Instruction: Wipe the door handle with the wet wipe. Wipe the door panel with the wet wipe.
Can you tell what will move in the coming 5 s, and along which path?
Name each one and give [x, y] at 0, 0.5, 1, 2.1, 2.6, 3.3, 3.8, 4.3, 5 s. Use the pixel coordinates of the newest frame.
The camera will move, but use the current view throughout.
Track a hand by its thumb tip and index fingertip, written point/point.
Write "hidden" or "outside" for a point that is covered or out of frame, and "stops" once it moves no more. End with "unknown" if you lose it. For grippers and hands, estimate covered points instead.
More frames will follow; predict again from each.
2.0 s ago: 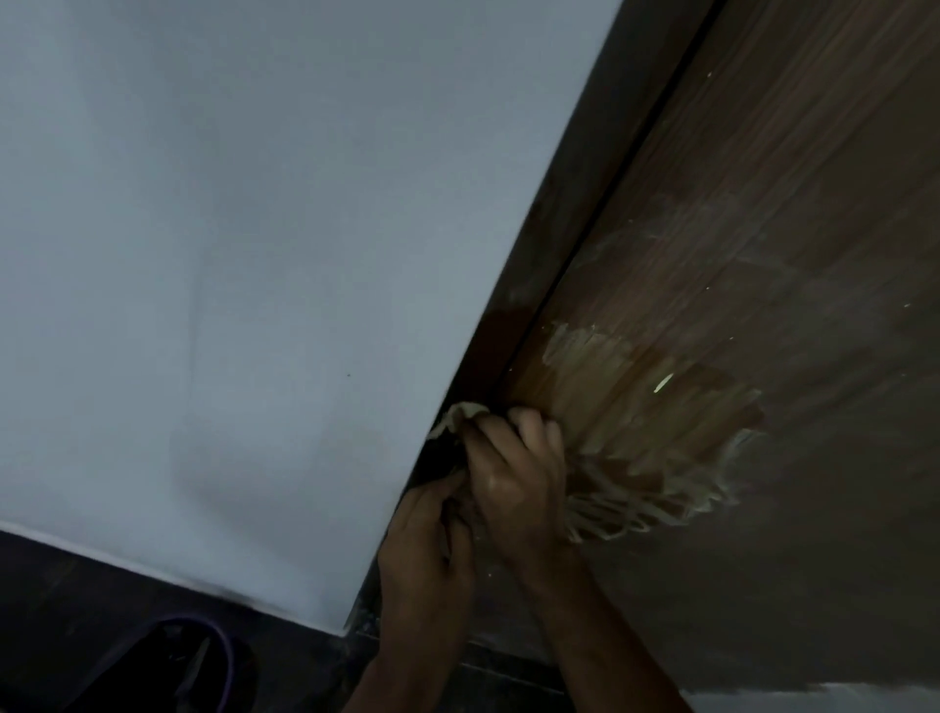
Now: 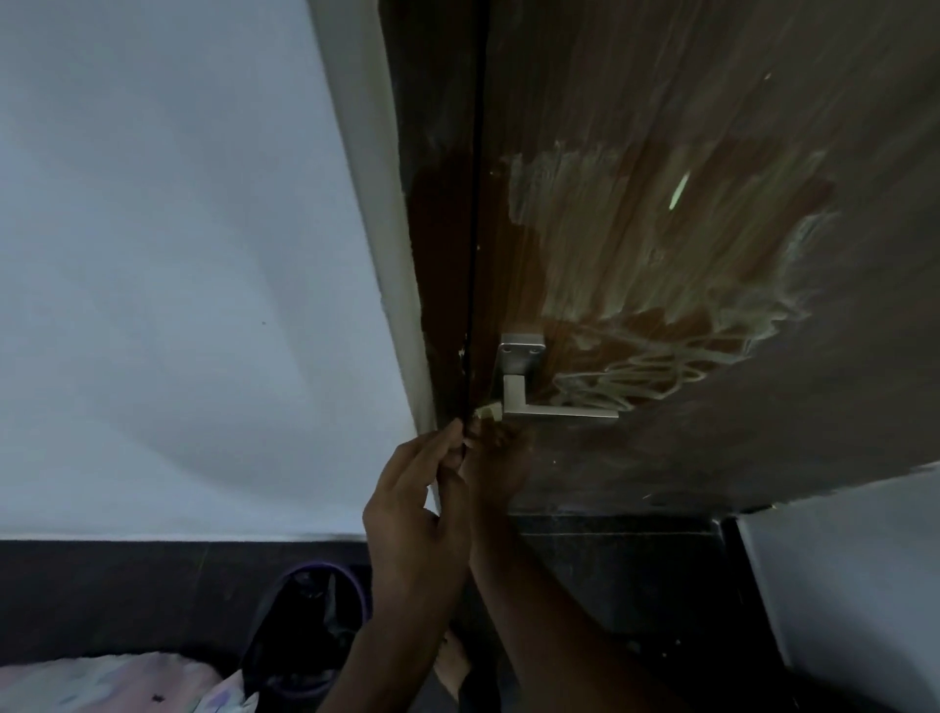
crumpled wet wipe: hidden hidden [610, 415] [594, 385] [588, 388] [661, 404] [660, 390] [615, 409] [629, 366]

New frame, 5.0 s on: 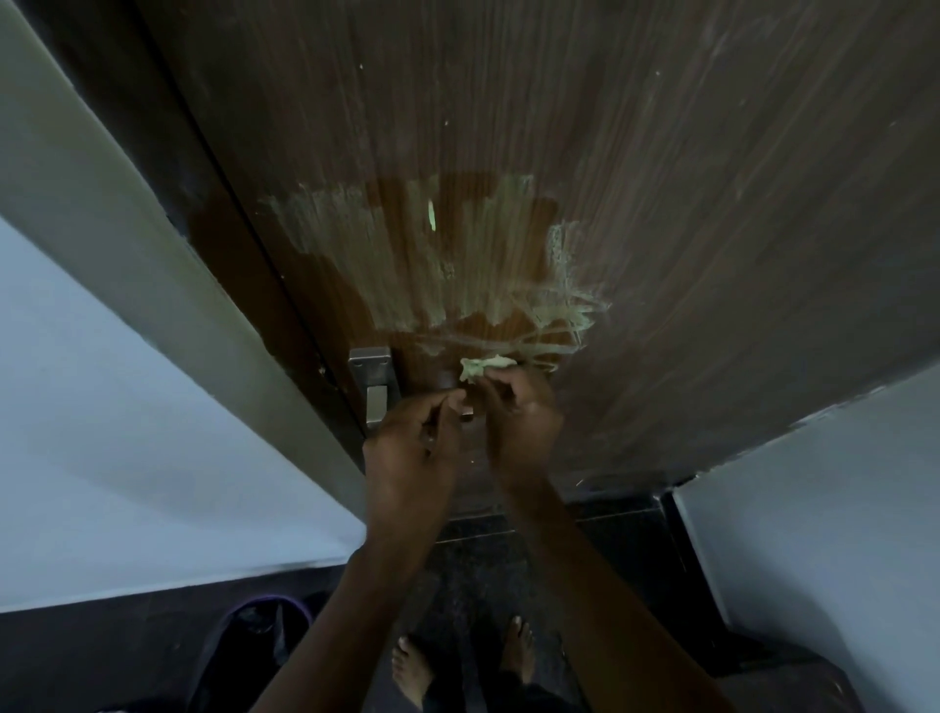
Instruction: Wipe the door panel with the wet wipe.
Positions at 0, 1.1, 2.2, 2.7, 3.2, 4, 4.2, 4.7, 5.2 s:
crumpled wet wipe: [486, 366] [511, 399] [606, 291] [570, 300] [538, 322] [433, 344] [431, 351] [477, 332] [530, 306]
left hand: [451, 397]/[463, 388] [450, 390]/[459, 376] [480, 377]/[493, 351] [476, 376]/[490, 356] [466, 382]/[479, 370] [377, 383]/[386, 369] [358, 385]/[371, 370] [378, 368]/[394, 358] [392, 353]/[412, 342]
right hand: [485, 371]/[486, 372] [508, 404]/[510, 403] [612, 310]/[617, 297] [580, 313]/[583, 304] [545, 328]/[546, 322] [434, 346]/[438, 347] [434, 355]/[435, 356] [476, 342]/[481, 336] [523, 321]/[531, 311]

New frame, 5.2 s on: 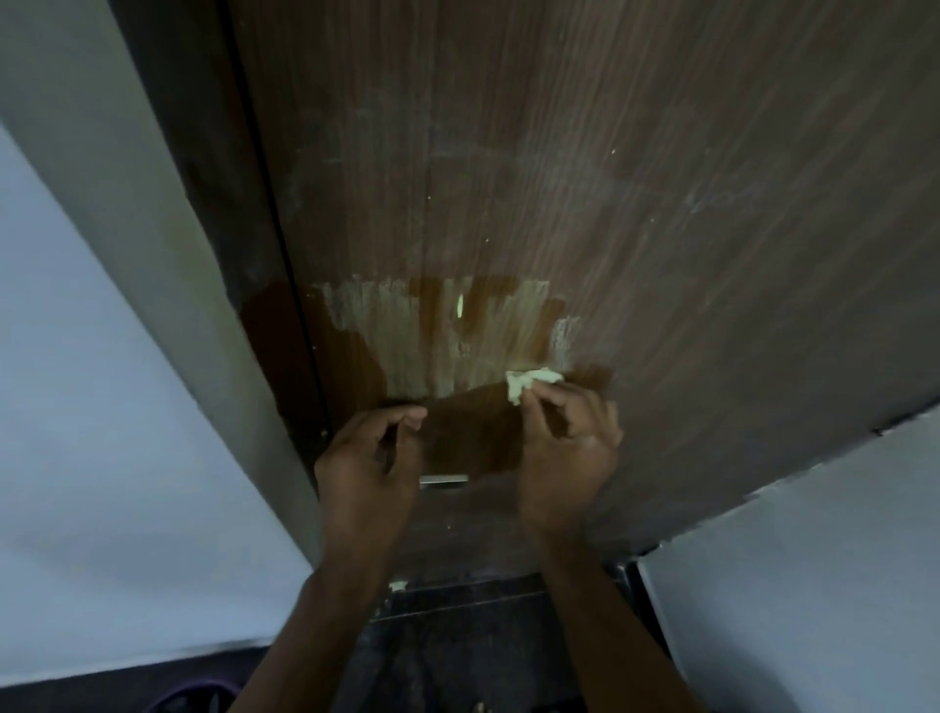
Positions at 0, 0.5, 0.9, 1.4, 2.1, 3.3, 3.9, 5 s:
crumpled wet wipe: [530, 382] [423, 383] [462, 385] [554, 363] [549, 358] [554, 329] [503, 338] [468, 336]
left hand: [404, 420]/[422, 410] [332, 429]/[351, 410] [356, 415]/[363, 389] [400, 403]/[402, 386] [447, 400]/[454, 385] [397, 376]/[400, 357] [357, 356]/[356, 329] [351, 380]/[351, 356]
right hand: [523, 395]/[532, 387] [425, 396]/[429, 388] [468, 397]/[470, 389] [553, 373]/[556, 368] [546, 370]/[553, 363] [553, 342]/[553, 332] [511, 354]/[496, 338] [475, 349]/[462, 334]

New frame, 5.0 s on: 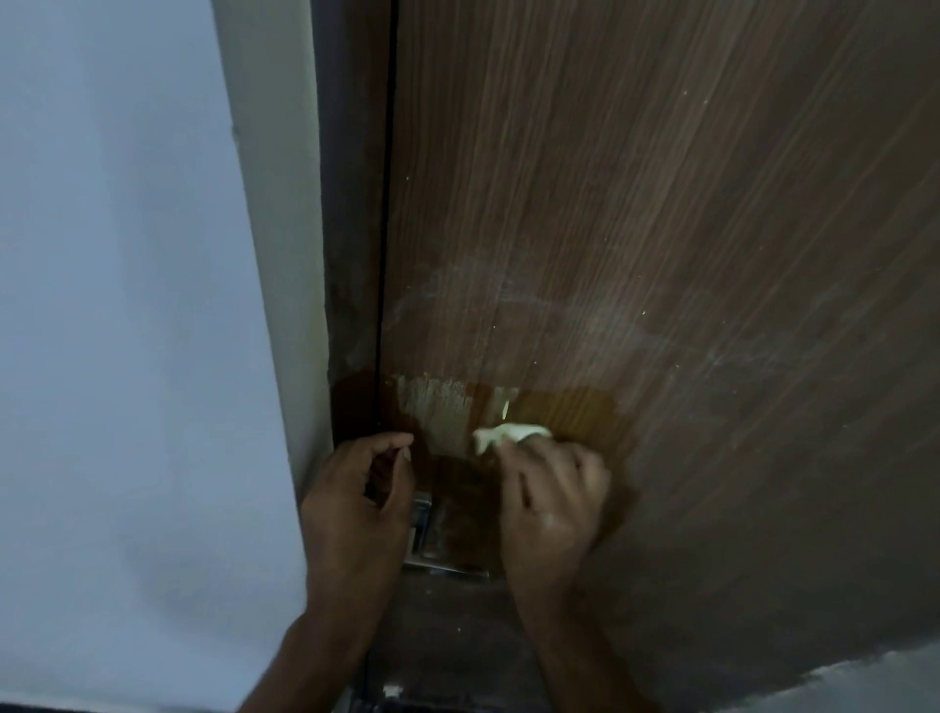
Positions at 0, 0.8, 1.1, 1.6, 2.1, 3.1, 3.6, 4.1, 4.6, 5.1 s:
crumpled wet wipe: [508, 435] [518, 421] [513, 385] [489, 396] [426, 446] [406, 340] [351, 338] [346, 348] [435, 425] [453, 354]
left hand: [403, 457]/[407, 436] [408, 460]/[412, 439] [412, 453]/[417, 427] [394, 461]/[399, 433] [385, 458]/[385, 429] [377, 477]/[382, 455] [390, 495]/[397, 477] [374, 487]/[381, 461] [399, 479]/[406, 454] [404, 474]/[416, 450]
right hand: [512, 448]/[503, 433] [521, 436]/[515, 420] [520, 400]/[511, 383] [496, 413]/[484, 395] [432, 476]/[429, 462] [416, 356]/[412, 338] [361, 363]/[357, 351] [353, 375]/[349, 364] [449, 447]/[442, 424] [467, 373]/[460, 356]

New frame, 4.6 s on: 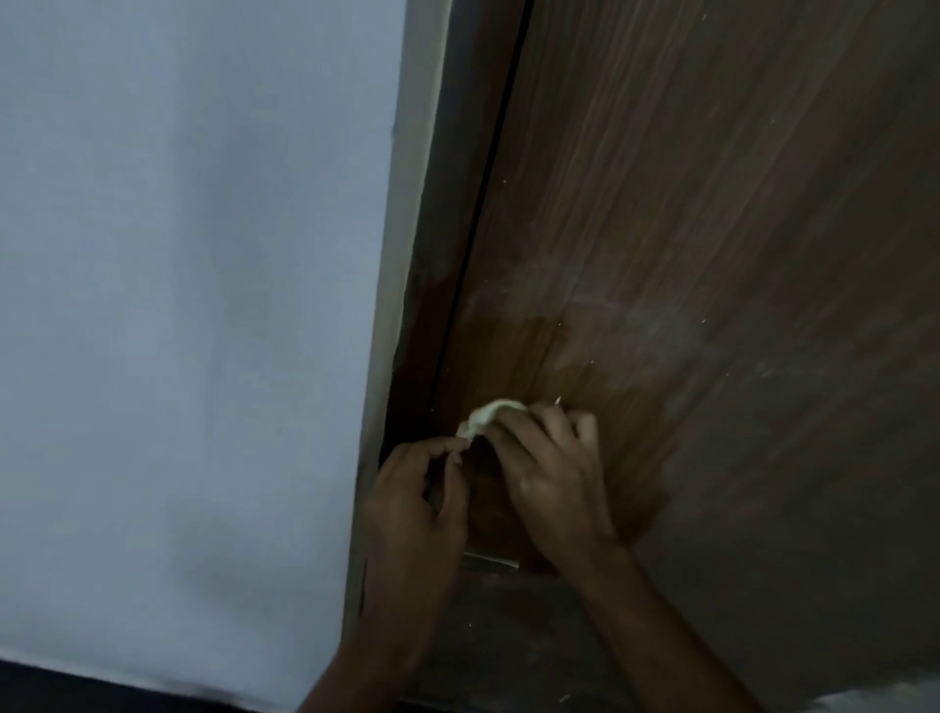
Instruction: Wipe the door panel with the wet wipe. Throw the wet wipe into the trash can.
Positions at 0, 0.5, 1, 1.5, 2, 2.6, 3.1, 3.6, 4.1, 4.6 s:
crumpled wet wipe: [488, 415] [515, 347] [507, 327] [515, 361] [459, 440] [540, 410] [440, 501] outside outside hidden
left hand: [455, 461]/[462, 439] [456, 458]/[470, 436] [454, 450]/[470, 436] [445, 495]/[461, 481] [420, 486]/[428, 457] [441, 467]/[447, 440] [371, 561]/[388, 540] outside outside outside
right hand: [501, 436]/[493, 415] [527, 366]/[522, 350] [508, 347]/[506, 333] [514, 374]/[513, 362] [470, 455]/[465, 441] [542, 422]/[539, 411] [442, 522]/[447, 501] outside outside outside

